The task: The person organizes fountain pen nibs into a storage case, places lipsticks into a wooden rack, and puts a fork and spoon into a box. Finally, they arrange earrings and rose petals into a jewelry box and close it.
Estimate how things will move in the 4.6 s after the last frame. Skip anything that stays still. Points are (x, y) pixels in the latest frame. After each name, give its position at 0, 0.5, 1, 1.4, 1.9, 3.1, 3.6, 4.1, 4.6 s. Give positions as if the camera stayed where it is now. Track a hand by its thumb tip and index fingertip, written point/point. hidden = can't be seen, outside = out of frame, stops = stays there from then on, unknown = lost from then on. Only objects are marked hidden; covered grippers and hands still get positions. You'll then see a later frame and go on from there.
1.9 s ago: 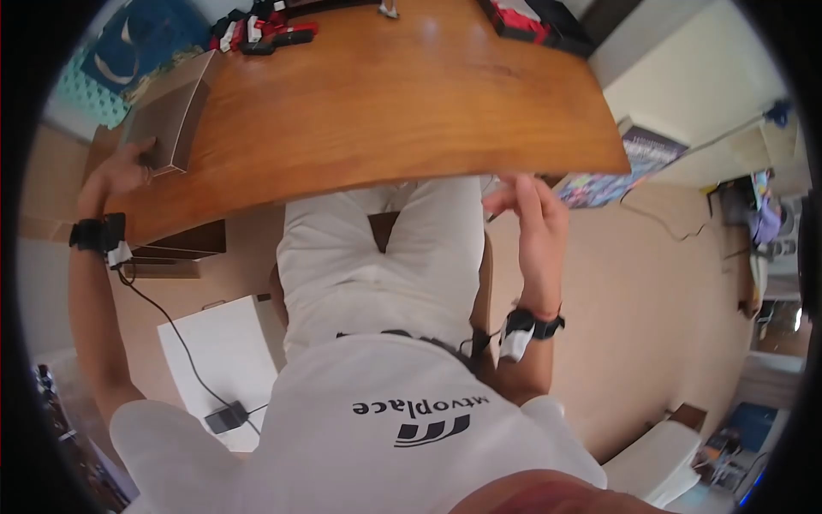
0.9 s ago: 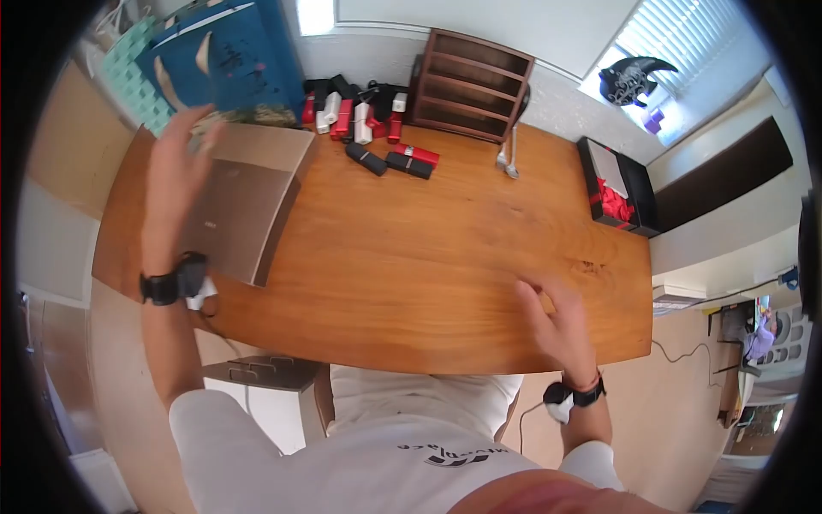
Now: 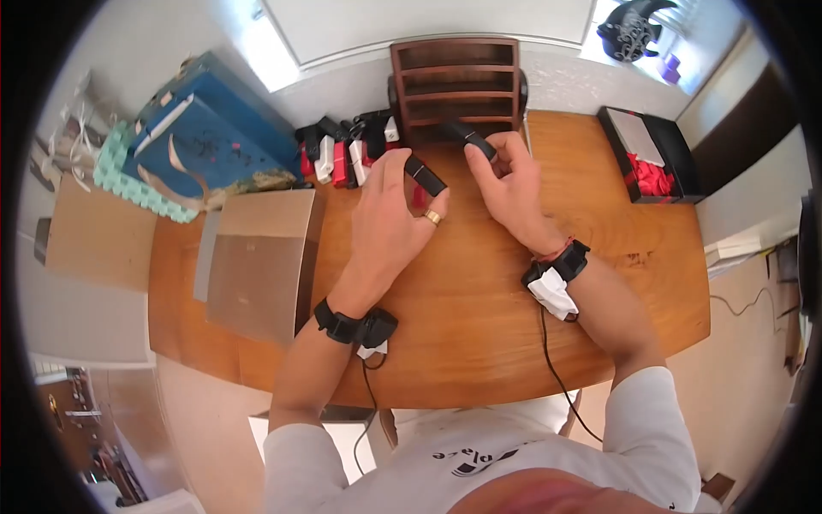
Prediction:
black lipstick with thin band: (425, 176) (479, 145) (489, 132) hidden hidden hidden hidden hidden hidden
black lipstick with thin band: (471, 139) (506, 144) (505, 133) hidden hidden hidden hidden hidden hidden
left hand: (442, 193)/(406, 147) (484, 166)/(477, 131) (485, 151)/(477, 122) (491, 150)/(481, 149) (354, 161)/(340, 164) (324, 130)/(310, 121) (390, 47)/(372, 30) (429, 60)/(432, 38) (413, 84)/(419, 47)
right hand: (465, 155)/(481, 152) (497, 146)/(517, 142) (496, 141)/(513, 127) (505, 138)/(510, 127) (435, 174)/(436, 156) (514, 24)/(521, 6) (510, 38)/(513, 27) (437, 46)/(455, 23) (436, 51)/(450, 25)

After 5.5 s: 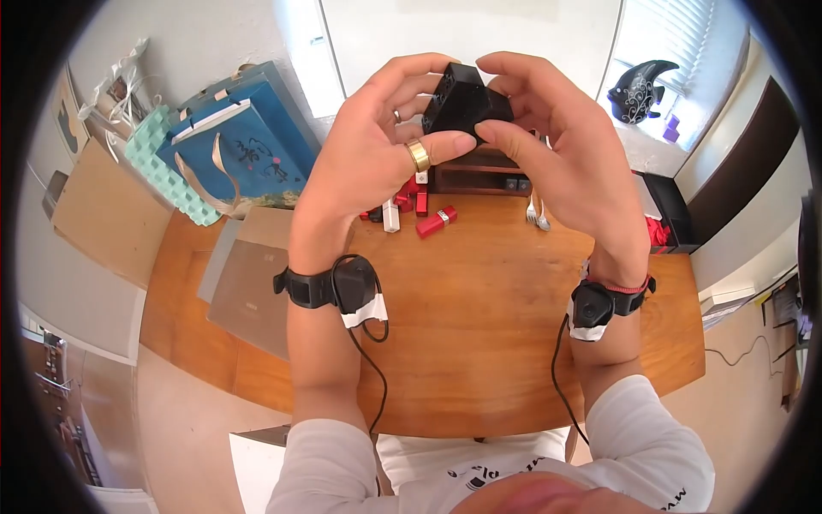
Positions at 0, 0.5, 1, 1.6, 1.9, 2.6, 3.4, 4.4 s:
square black lipstick: (450, 98) (460, 96) (457, 97) (419, 99) (477, 75) (523, 85) (502, 150) hidden
square black lipstick: (488, 113) (498, 115) (494, 105) (496, 98) (497, 95) (523, 58) (521, 147) hidden
left hand: (474, 148)/(453, 65) (467, 132)/(454, 65) (463, 126)/(456, 70) (420, 118)/(409, 82) (499, 127)/(482, 73) (491, 122)/(484, 83) (379, 67)/(389, 74) (443, 399)/(452, 375)
right hand: (488, 129)/(479, 69) (516, 126)/(507, 62) (512, 122)/(497, 61) (498, 136)/(509, 135) (545, 76)/(525, 72) (562, 55)/(530, 54) (513, 153)/(512, 131) (511, 160)/(510, 152)

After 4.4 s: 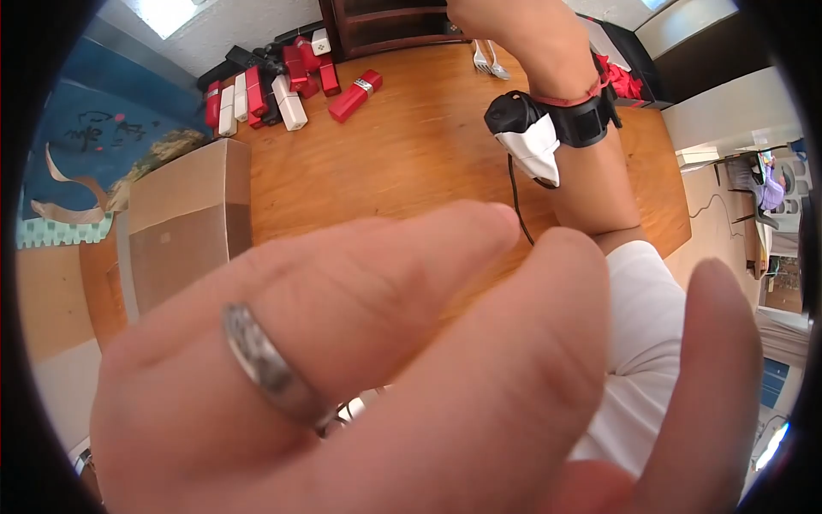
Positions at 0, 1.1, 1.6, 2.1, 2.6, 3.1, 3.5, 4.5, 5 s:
square black lipstick: hidden hidden hidden hidden hidden (204, 77) (218, 64) (237, 62) hidden
left hand: (475, 372)/(469, 326) (198, 34)/(184, 27) (166, 55)/(164, 42) (236, 45)/(226, 26) (242, 56)/(235, 42) (252, 67)/(251, 68) (191, 56)/(198, 49) (259, 65)/(222, 57) (255, 73)/(234, 58)
right hand: outside outside (316, 77)/(299, 68) (299, 137)/(270, 115) (310, 148)/(296, 134) (303, 156)/(291, 141) (292, 166)/(267, 141) (293, 178)/(282, 169) (288, 179)/(275, 163)

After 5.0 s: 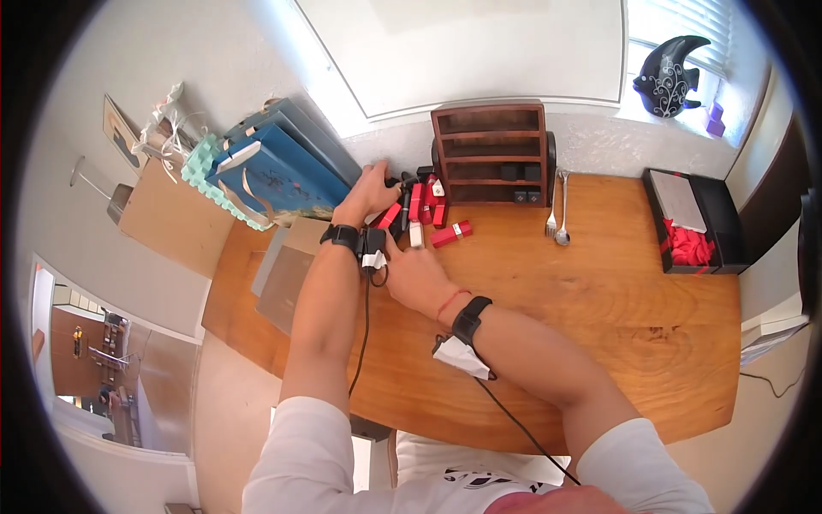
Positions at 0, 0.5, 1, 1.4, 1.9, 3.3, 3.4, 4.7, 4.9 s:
square black lipstick: hidden hidden hidden (407, 203) (394, 188) (418, 116) (422, 118) (472, 178) (492, 173)
left hand: (398, 189)/(388, 170) (421, 214)/(403, 192) (415, 223)/(402, 199) (416, 226)/(401, 192) (406, 203)/(389, 183) (409, 118)/(432, 115) (411, 116)/(436, 116) (462, 181)/(471, 180) (482, 197)/(476, 176)
right hand: (392, 272)/(389, 258) (392, 272)/(383, 253) (385, 272)/(376, 255) (389, 277)/(381, 260) (388, 276)/(381, 257) (428, 144)/(424, 101) (430, 142)/(427, 100) (476, 179)/(475, 159) (502, 170)/(495, 139)

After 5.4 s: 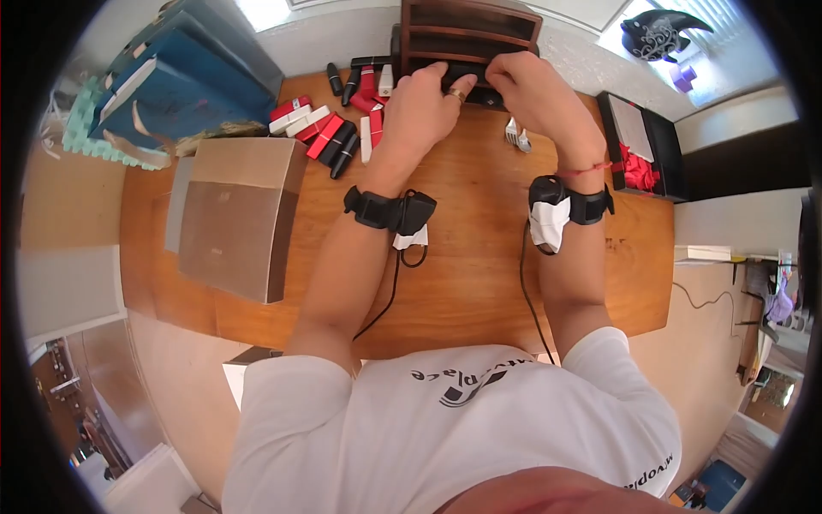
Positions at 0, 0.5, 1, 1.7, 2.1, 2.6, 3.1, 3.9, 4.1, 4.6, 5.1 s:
red lipstick with silver band: (401, 138) (401, 138) (401, 138) (400, 138) (430, 155) (455, 163) (468, 174) (469, 156) (467, 154) (473, 162) (477, 160)
square red lipstick: (376, 128) (376, 128) (375, 130) (373, 133) (395, 146) (423, 164) (427, 177) stops
red lipstick with silver band: hidden hidden hidden hidden hidden (381, 129) (381, 129) (377, 123) (378, 123) (451, 160) (476, 165)
left hand: (471, 80)/(440, 67) (468, 76)/(440, 71) (385, 118)/(363, 117) (383, 156)/(360, 148) (382, 149)/(369, 147) (410, 173)/(396, 163) (347, 145)/(325, 136) (377, 123)/(366, 106) (379, 123)/(366, 109) (458, 127)/(447, 130) (488, 182)/(489, 151)
right hand: (497, 73)/(494, 73) (493, 65)/(487, 69) (523, 64)/(521, 63) (411, 147)/(390, 133) (436, 174)/(432, 156) (461, 178)/(461, 155) (472, 194)/(474, 168) (479, 174)/(490, 143) (481, 169)/(490, 138) (489, 167)/(500, 137) (490, 158)/(498, 156)

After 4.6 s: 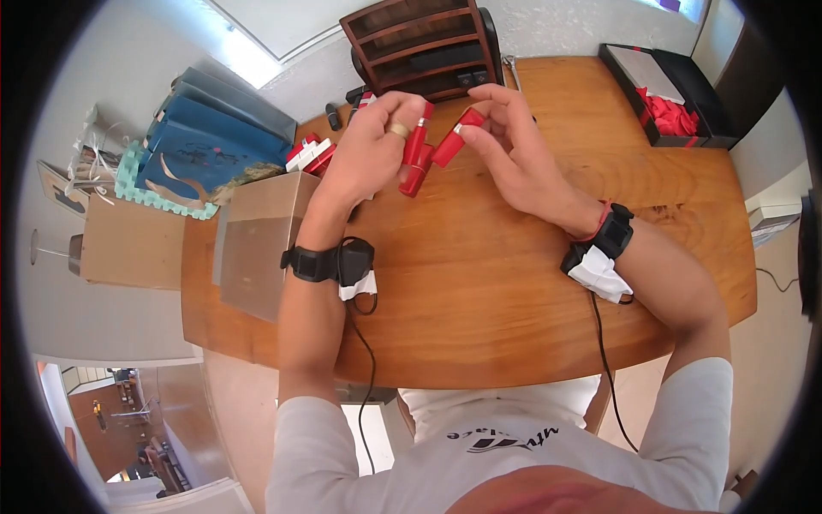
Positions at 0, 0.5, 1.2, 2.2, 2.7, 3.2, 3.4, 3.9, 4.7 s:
red lipstick with silver band: (457, 137) (465, 136) (414, 105) (404, 94) (404, 96) (406, 91) (406, 88) (408, 87) hidden
red lipstick with silver band: (417, 134) (442, 130) (396, 107) (384, 111) hidden hidden hidden hidden hidden
left hand: (418, 101)/(422, 114) (471, 149)/(472, 121) (411, 110)/(417, 106) (412, 111)/(400, 110) (414, 101)/(391, 114) (423, 95)/(394, 107) (421, 94)/(393, 107) (441, 111)/(424, 81) (418, 107)/(441, 77)
right hand: (466, 132)/(469, 96) (469, 124)/(482, 122) (461, 143)/(463, 135) stops

